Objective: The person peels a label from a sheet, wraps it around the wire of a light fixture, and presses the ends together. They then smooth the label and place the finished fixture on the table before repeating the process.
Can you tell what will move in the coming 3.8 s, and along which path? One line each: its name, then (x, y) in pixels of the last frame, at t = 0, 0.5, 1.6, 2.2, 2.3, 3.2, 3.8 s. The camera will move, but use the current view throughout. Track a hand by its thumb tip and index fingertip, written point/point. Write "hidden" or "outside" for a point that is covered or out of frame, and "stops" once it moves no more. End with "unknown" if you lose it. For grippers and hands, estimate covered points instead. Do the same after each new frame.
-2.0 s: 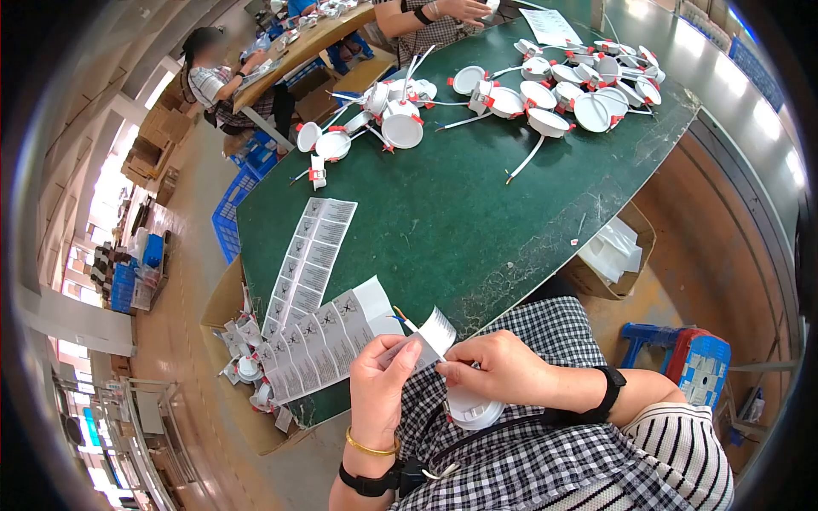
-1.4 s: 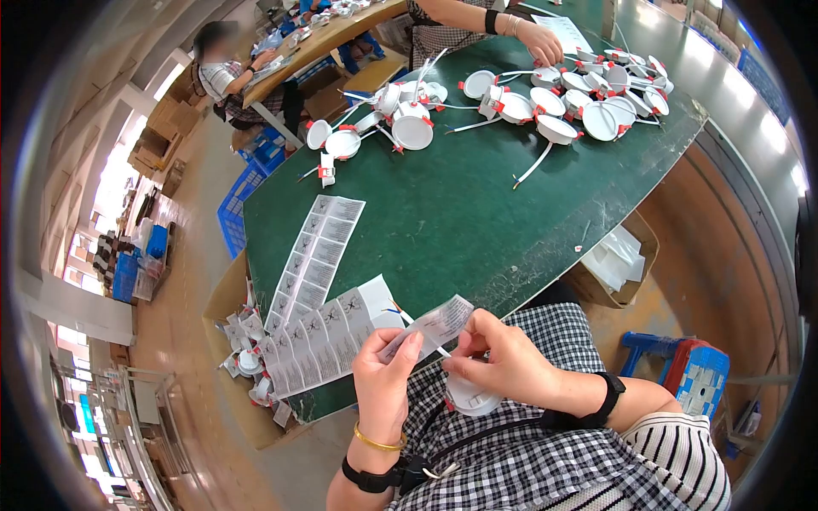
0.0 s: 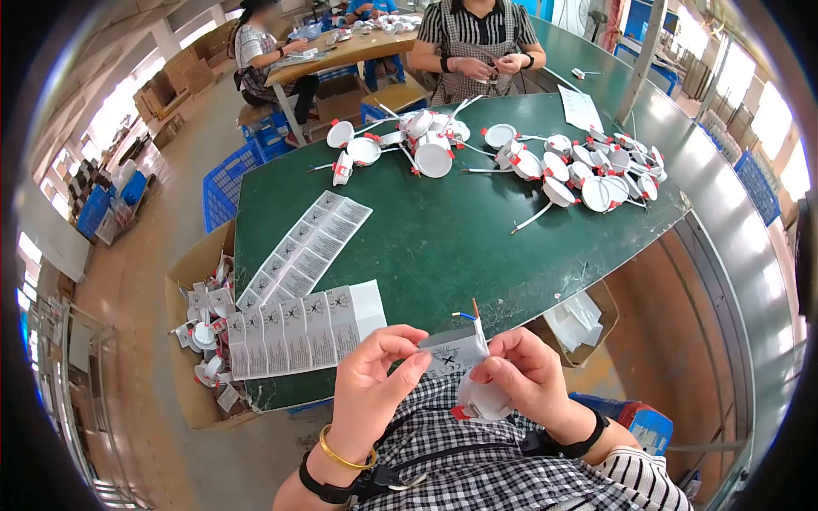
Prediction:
white round light fixture with red clips and wire: (483, 396) (477, 404) (481, 397) (486, 397) (488, 397) (508, 396) (480, 378)
printed adhesive label: (451, 354) (452, 359) (465, 340) (464, 337) (468, 334) (475, 331) (434, 324)
left hand: (424, 358)/(418, 353) (423, 361)/(413, 359) (438, 339)/(427, 336) (456, 339)/(443, 311) (474, 344)/(470, 332) (497, 334)/(492, 333) (433, 342)/(432, 331)
right hand: (489, 364)/(486, 354) (489, 371)/(484, 364) (498, 351)/(493, 349) (500, 346)/(493, 347) (502, 347)/(495, 348) (508, 347)/(503, 347) (471, 328)/(467, 329)

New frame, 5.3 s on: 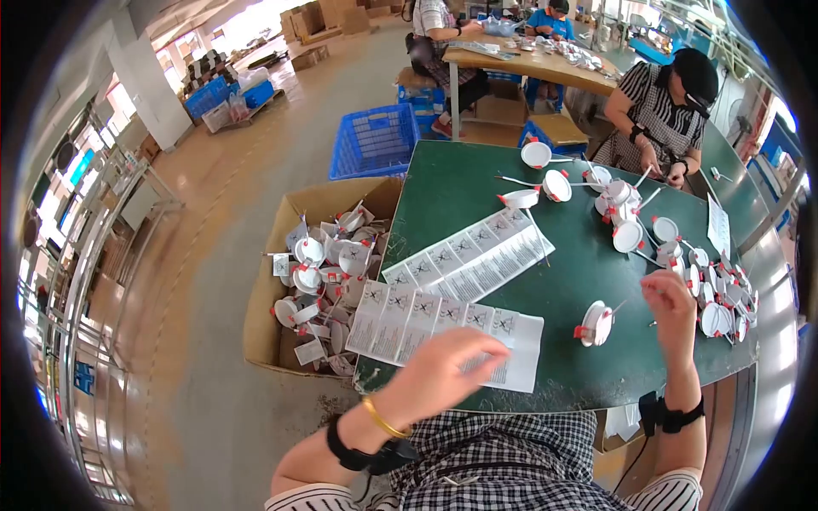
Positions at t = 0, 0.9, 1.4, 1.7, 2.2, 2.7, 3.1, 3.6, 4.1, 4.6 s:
white round light fixture with red clips and wire: (596, 323) (589, 385) (598, 372) (596, 369) (593, 365) (593, 365) (593, 365) (593, 365) (593, 365) (568, 445)
printed adhesive label: (501, 337) (501, 337) (501, 337) (501, 337) (496, 355) (489, 380) (542, 401) (589, 401) (587, 379) (588, 392)
left hand: (497, 365)/(501, 355) (589, 405)/(609, 377) (598, 394)/(612, 362) (534, 326)/(535, 318) (508, 319)/(508, 317) (463, 403)/(465, 400) (517, 397)/(532, 390) (577, 419)/(584, 353) (582, 399)/(580, 377) (591, 398)/(586, 391)
right hand: (654, 287)/(650, 280) (623, 341)/(624, 329) (631, 335)/(640, 319) (588, 360)/(597, 334) (523, 355)/(523, 331) (526, 357)/(528, 330) (607, 374)/(572, 351) (618, 408)/(617, 393) (619, 343)/(616, 331) (590, 416)/(582, 418)

